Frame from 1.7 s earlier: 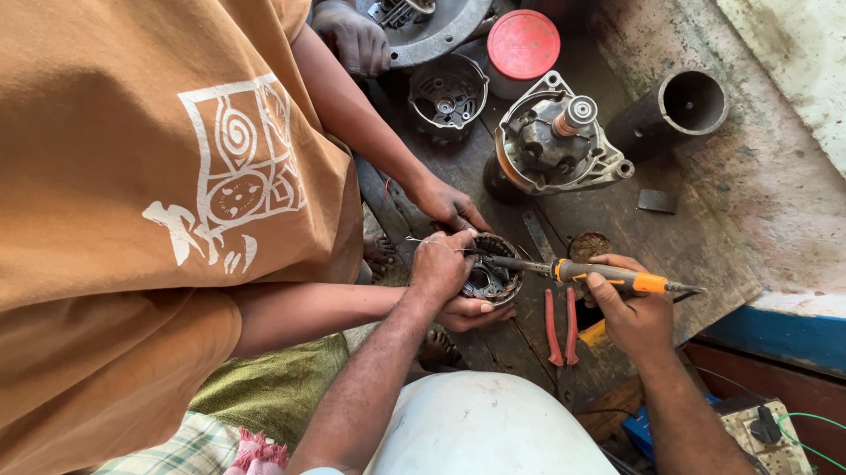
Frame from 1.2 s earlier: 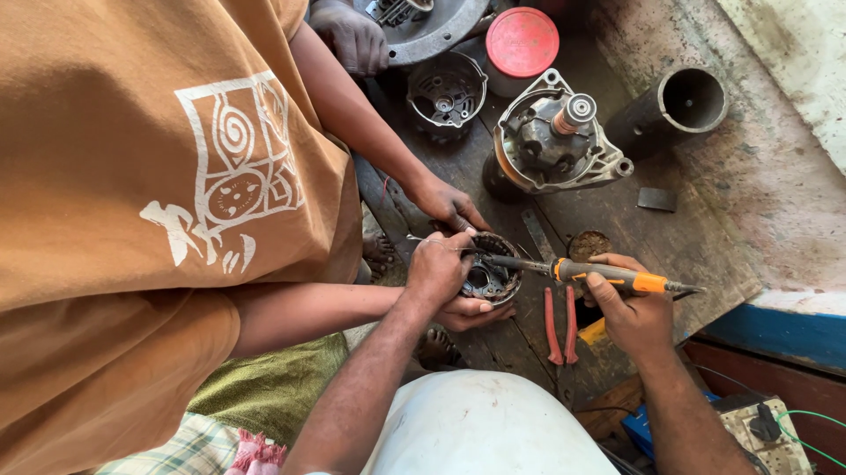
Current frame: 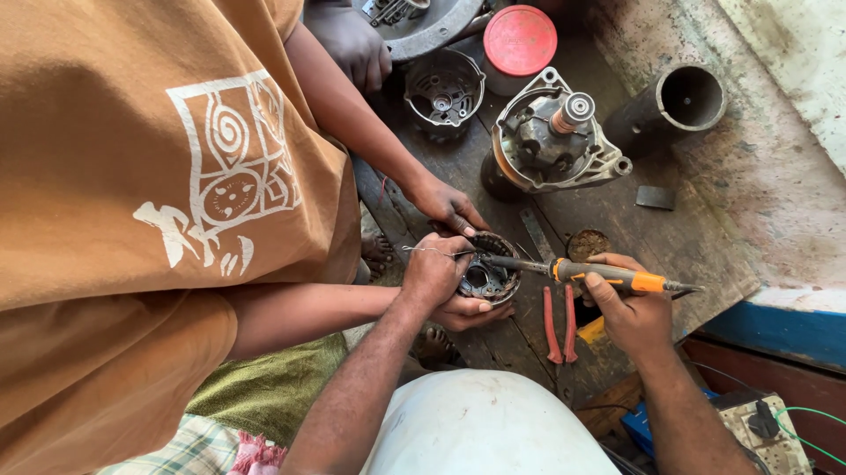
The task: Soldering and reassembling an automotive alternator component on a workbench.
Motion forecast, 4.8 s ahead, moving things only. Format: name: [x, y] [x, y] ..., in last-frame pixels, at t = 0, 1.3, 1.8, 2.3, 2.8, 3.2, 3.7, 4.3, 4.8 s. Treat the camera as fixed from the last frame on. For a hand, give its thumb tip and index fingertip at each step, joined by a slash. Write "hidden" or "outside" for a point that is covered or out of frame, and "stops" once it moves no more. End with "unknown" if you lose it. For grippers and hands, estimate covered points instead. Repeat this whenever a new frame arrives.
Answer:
thin solder wire: [438, 251] [439, 248] [440, 247] [440, 247] [439, 247] [413, 258] [382, 355] stops
left hand: [471, 256]/[471, 248] [472, 256]/[473, 247] [473, 255]/[473, 245] [472, 256]/[473, 245] [472, 256]/[472, 245] [456, 255]/[455, 246] [425, 335]/[421, 324] stops

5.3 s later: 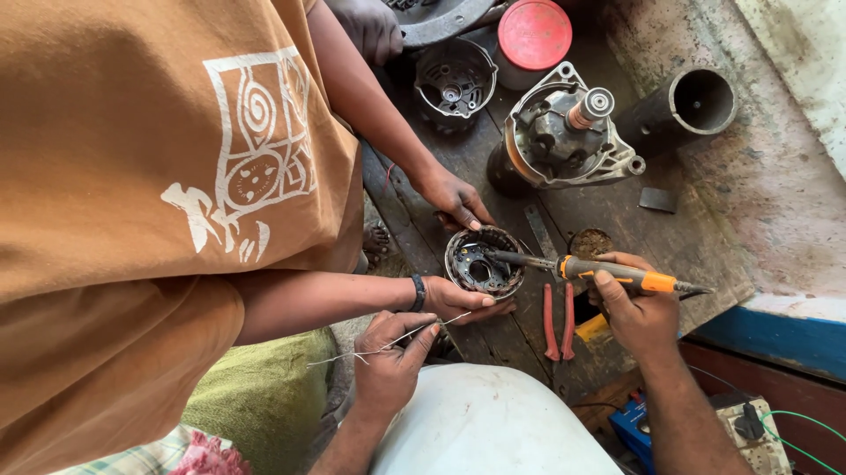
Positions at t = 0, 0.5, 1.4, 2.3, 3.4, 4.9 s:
orange and grey soldering iron: [588, 269] [588, 268] [588, 268] [588, 270] [586, 271] [708, 220]
left hand: [434, 330]/[431, 318] [434, 329]/[430, 318] [434, 328]/[431, 317] [435, 327]/[432, 315] [434, 326]/[432, 315] [477, 296]/[502, 303]
right hand: [600, 274]/[601, 259] [599, 274]/[600, 258] [600, 275]/[600, 259] [600, 276]/[602, 260] [597, 277]/[599, 261] [745, 255]/[722, 244]

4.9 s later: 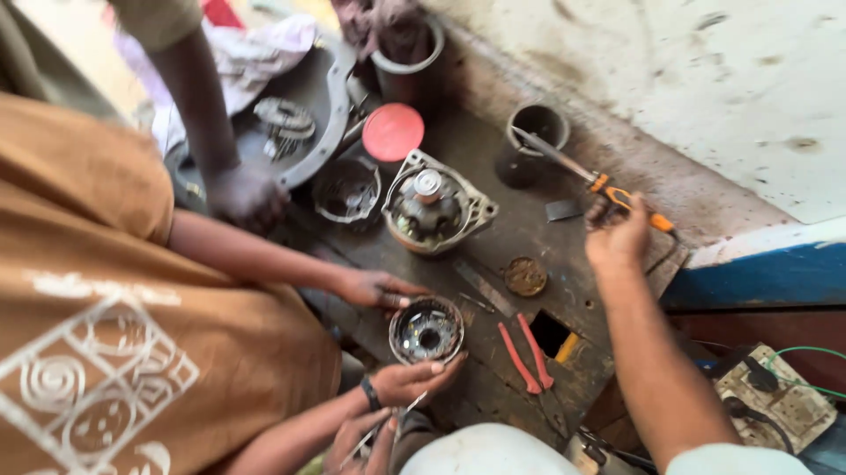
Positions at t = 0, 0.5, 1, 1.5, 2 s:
orange and grey soldering iron: [595, 181] [574, 162] [575, 162] [571, 165] [560, 166]
thin solder wire: [386, 426] [398, 407] [404, 401] [406, 402] [412, 404]
left hand: [434, 347]/[456, 343] [436, 364]/[459, 355] [429, 360]/[452, 349] [433, 373]/[451, 359] [436, 376]/[445, 370]
right hand: [640, 194]/[617, 195] [610, 173]/[591, 176] [610, 173]/[592, 176] [612, 169]/[579, 179] [598, 172]/[574, 177]

